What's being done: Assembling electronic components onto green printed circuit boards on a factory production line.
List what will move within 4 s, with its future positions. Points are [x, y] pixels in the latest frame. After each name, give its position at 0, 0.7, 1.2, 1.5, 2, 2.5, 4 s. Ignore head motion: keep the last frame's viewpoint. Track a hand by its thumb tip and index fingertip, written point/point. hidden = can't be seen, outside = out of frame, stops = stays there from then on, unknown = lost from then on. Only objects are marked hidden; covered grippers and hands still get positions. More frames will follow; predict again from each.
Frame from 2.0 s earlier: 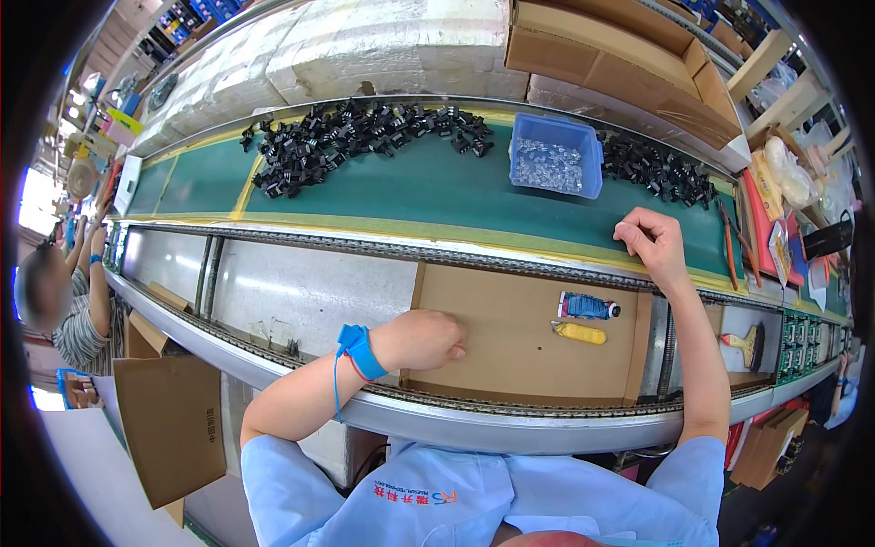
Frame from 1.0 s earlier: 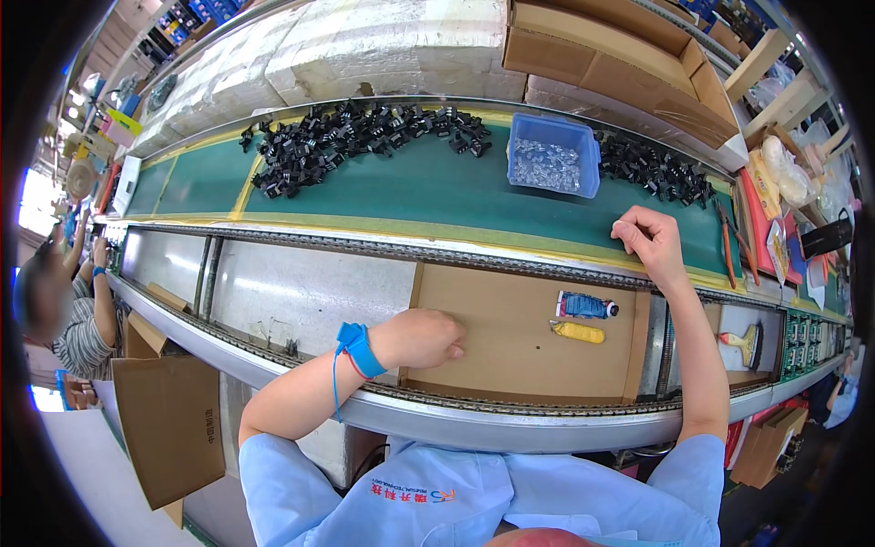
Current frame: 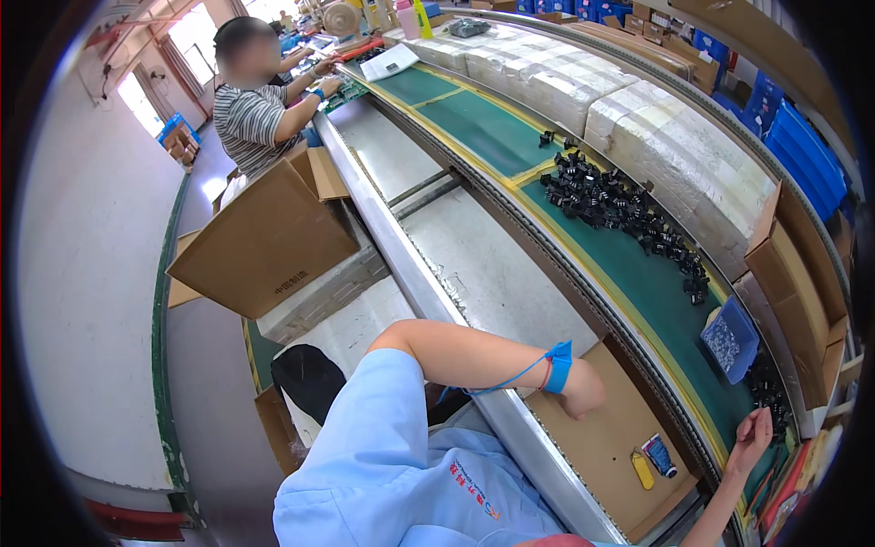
green circuit board panel: [343, 93] [343, 93] [343, 93] [343, 93] [343, 93] [431, 172] [590, 383]
left hand: [576, 420]/[573, 406] [593, 387]/[591, 375] [591, 386]/[588, 375] [591, 387]/[588, 376] [605, 375]/[607, 365] [384, 150]/[372, 142] [555, 397]/[578, 358]
right hand: [766, 410]/[753, 418] [785, 410]/[775, 409] [784, 409]/[774, 410] [782, 409]/[771, 409] [778, 405]/[768, 404] [788, 386]/[776, 385] [729, 320]/[729, 315]

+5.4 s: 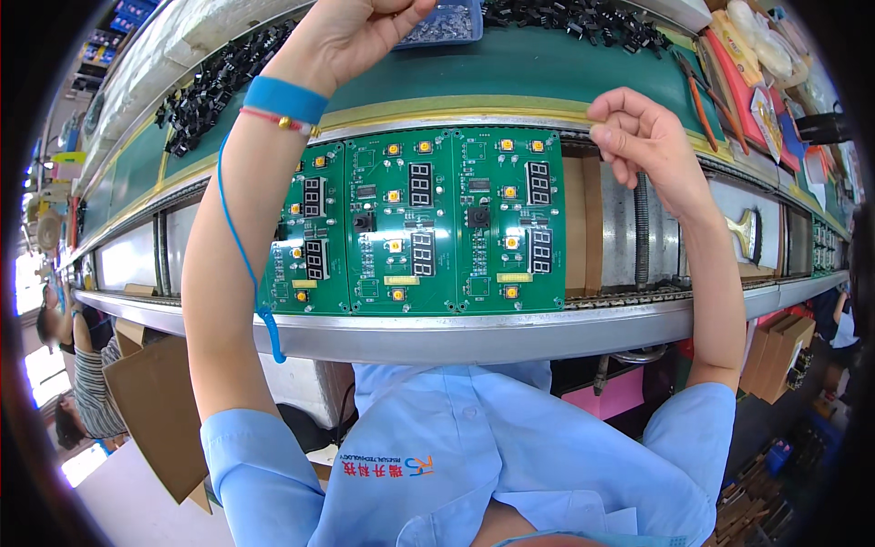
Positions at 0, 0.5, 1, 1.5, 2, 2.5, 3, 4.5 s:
small bunch of clear LEDs: hidden [485, 151] [480, 158] [482, 159] [486, 159] [508, 173] hidden [349, 151]
clear LED: hidden [578, 164] [564, 179] [559, 174] [558, 178] hidden hidden hidden
clear LED: hidden hidden hidden hidden hidden hidden [507, 163] [467, 174]
left hand: outside [475, 135]/[506, 144] [470, 148]/[498, 144] [469, 155]/[497, 143] [470, 156]/[496, 141] [493, 164]/[510, 176] [451, 162]/[485, 159] [329, 151]/[367, 136]
right hand: [598, 128]/[591, 135] [583, 167]/[571, 159] [574, 174]/[573, 169] [562, 161]/[560, 136] [572, 167]/[558, 151] [525, 196]/[524, 161] [511, 169]/[507, 157] [483, 165]/[483, 161]

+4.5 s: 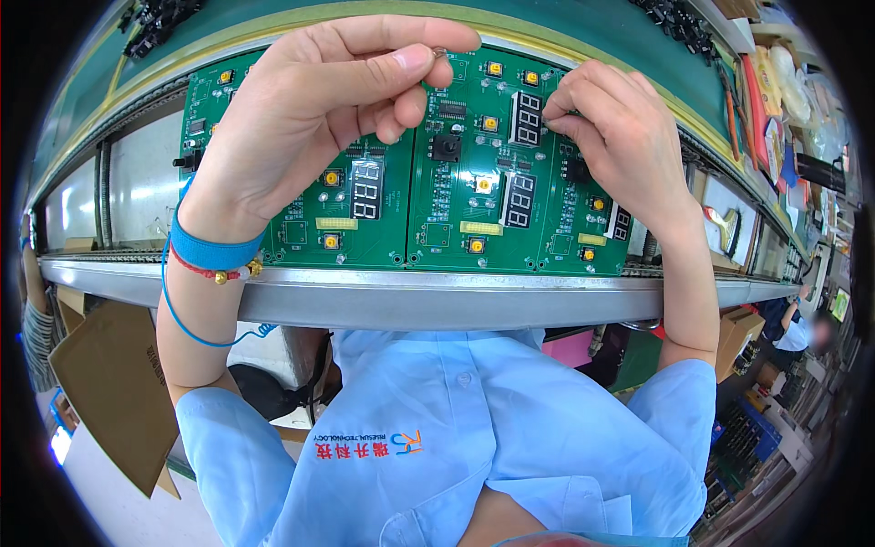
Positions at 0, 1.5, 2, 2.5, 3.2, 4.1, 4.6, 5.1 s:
small bunch of clear LEDs: [439, 52] hidden hidden [224, 69] hidden hidden hidden hidden
clear LED: hidden hidden hidden hidden [333, 43] [244, 110] [284, 101] hidden
left hand: [420, 42]/[461, 41] [154, 61]/[214, 45] [270, 2]/[313, 16] [211, 111]/[268, 43] [211, 72]/[262, 9] [99, 71]/[163, 30] [129, 45]/[201, 13] [156, 25]/[197, 14]
right hand: [563, 114]/[570, 111] [431, 74]/[436, 63] [440, 88]/[440, 82] [424, 62]/[427, 44] [338, 37]/[343, 33] [248, 105]/[241, 91] [296, 92]/[275, 69] outside

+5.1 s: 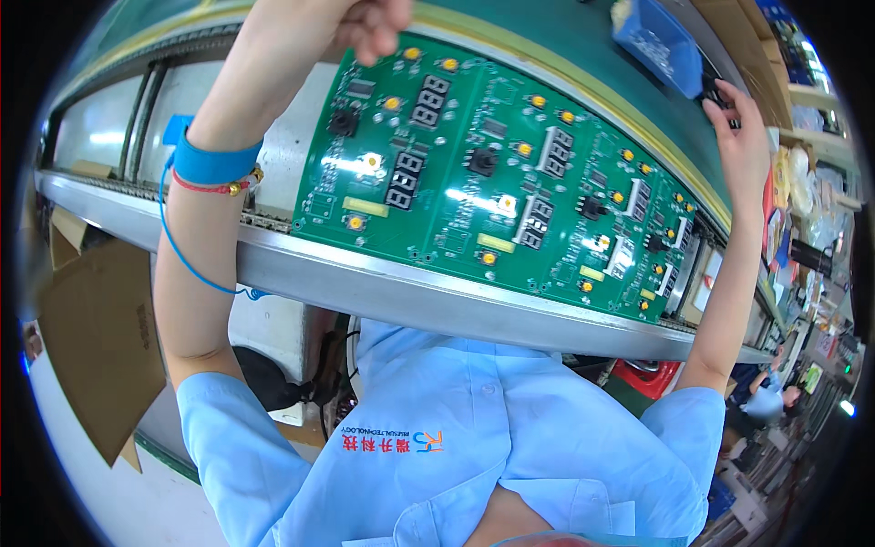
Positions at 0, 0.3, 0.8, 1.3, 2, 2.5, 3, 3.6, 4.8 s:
black rotary switch: hidden hidden [712, 146] [722, 139] [685, 191] [668, 190] stops
black rotary switch: hidden hidden hidden hidden hidden hidden hidden [725, 132] [712, 148]
black rotary switch: hidden hidden hidden hidden outside [571, 10] [590, 28] [611, 105] [580, 106]
black rotary switch: hidden hidden hidden hidden outside [543, 19] [562, 52] [582, 90] [545, 93]
left hand: outside outside [674, 32]/[683, 18] outside outside outside/[576, 9] [597, 33]/[590, 29] [625, 113]/[610, 92] [582, 125]/[575, 104]
right hand: [705, 101]/[712, 83] [709, 140]/[713, 119] [704, 144]/[710, 132] [713, 137]/[714, 123] [682, 197]/[677, 177] [670, 200]/[669, 174] [722, 161]/[724, 139] [719, 143]/[729, 133] [710, 154]/[711, 140]

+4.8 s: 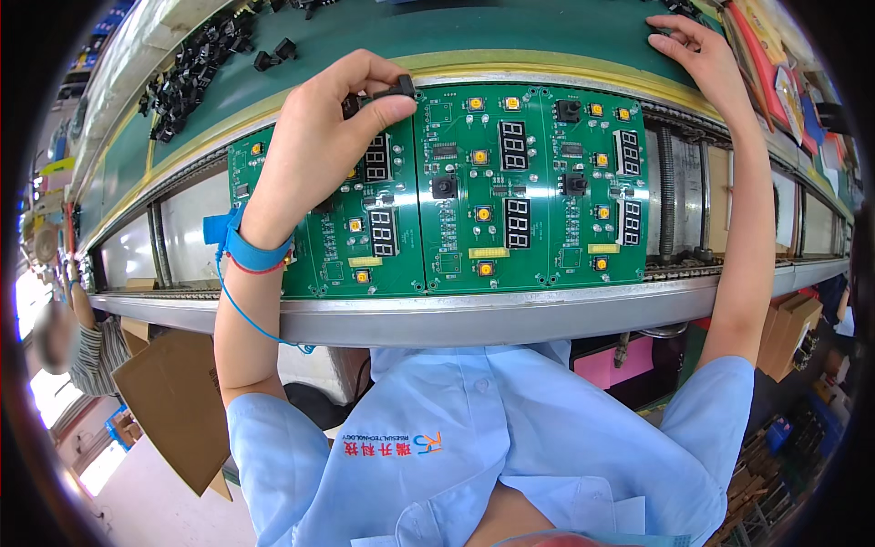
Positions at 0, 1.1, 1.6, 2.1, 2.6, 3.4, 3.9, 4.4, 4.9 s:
black rotary switch: [662, 31] hidden [583, 253] [587, 263] stops
black rotary switch: [401, 88] [444, 101] [429, 78] [398, 80] [366, 85] [342, 70] [220, 118] [282, 136] [308, 122]
black rotary switch: [353, 104] hidden [375, 87] hidden hidden hidden hidden [271, 140] [290, 128]
left hand: [409, 105]/[401, 88] [438, 116]/[432, 95] [429, 88]/[415, 71] [394, 83]/[413, 82] [347, 62]/[379, 53] [323, 66]/[352, 43] [224, 118]/[253, 82] [296, 142]/[300, 116] [313, 138]/[319, 106]
right hand: [660, 39]/[656, 23] [667, 26]/[665, 12] [593, 263]/[584, 233] [612, 281]/[607, 253] [705, 291]/[696, 275] [683, 77]/[690, 32] [549, 18]/outside outside outside

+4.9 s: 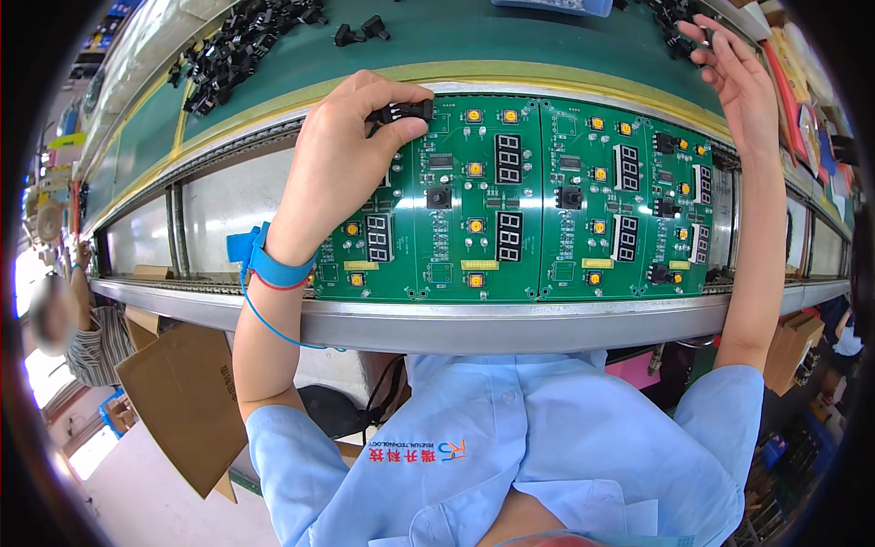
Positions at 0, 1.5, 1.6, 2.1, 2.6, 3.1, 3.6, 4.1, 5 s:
black rotary switch: [706, 37] [573, 127] stops
black rotary switch: [421, 109] [443, 122] stops
black rotary switch: [387, 114] hidden hidden [341, 73] [343, 96] [338, 86] [313, 117] [323, 131] [330, 136]
black rotary switch: hidden hidden hidden [680, 29] [577, 280] [569, 276] [569, 276] [569, 276] hidden
black rotary switch: hidden hidden hidden hidden hidden hidden [700, 63] [620, 107] [450, 281]
left hand: [413, 128]/[423, 95] [351, 63]/[376, 46] [350, 62]/[375, 53] [328, 54]/[371, 63] [335, 71]/[366, 57] [329, 83]/[350, 56] [314, 128]/[320, 96] [326, 137]/[330, 114] [316, 126]/[298, 64]
right hand: [720, 40]/[698, 16] [679, 45]/[681, 23] [674, 40]/[674, 19] [682, 49]/[678, 29] [573, 292]/[592, 268] [617, 213]/[630, 184] [685, 64]/[687, 56] [611, 119]/[589, 97] [461, 286]/[435, 256]

